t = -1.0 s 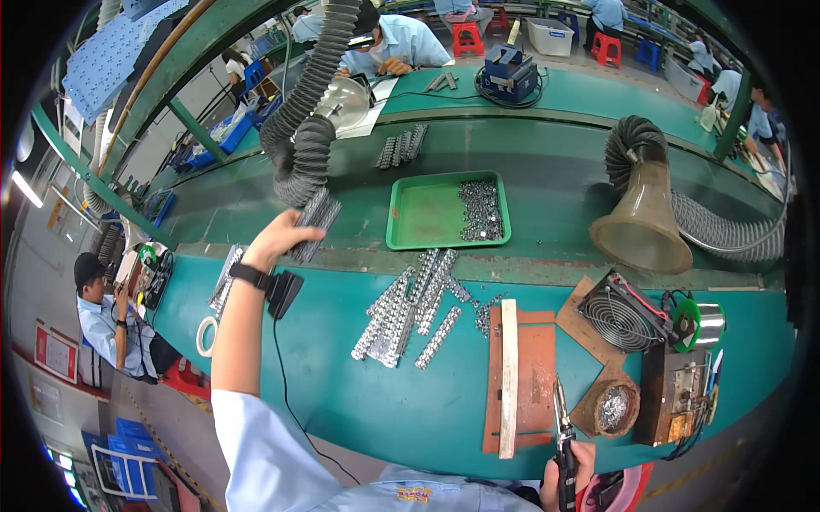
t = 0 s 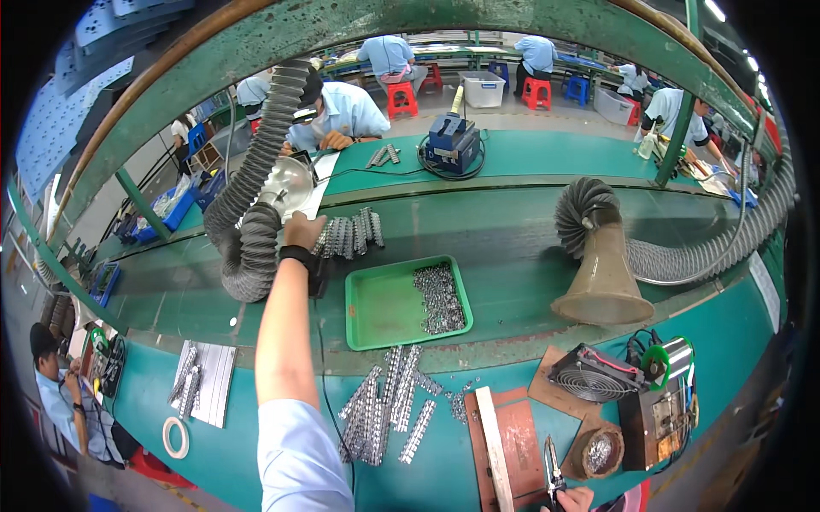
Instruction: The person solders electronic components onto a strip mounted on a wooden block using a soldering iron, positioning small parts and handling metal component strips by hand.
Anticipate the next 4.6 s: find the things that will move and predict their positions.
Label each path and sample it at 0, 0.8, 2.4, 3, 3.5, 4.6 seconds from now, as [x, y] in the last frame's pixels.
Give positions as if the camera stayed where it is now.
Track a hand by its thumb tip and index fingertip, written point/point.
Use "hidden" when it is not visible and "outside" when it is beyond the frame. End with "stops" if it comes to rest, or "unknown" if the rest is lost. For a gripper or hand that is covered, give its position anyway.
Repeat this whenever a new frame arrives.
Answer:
black soldering iron: [555, 481] [557, 502] hidden [551, 497] [550, 495] hidden
single metal component strip: hidden hidden [395, 336] [393, 340] [477, 468] [484, 479]
left hand: [325, 218]/[301, 218] [377, 396]/[359, 381] [390, 336]/[388, 333] [390, 334]/[388, 336] [474, 463]/[473, 455] [487, 473]/[483, 465]

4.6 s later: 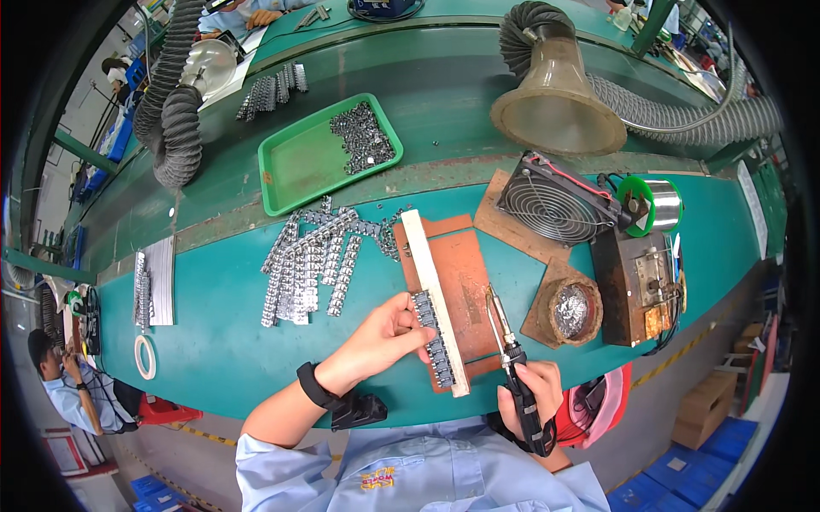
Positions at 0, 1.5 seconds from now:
left hand: [433, 331]/[429, 320] [453, 406]/[443, 359]

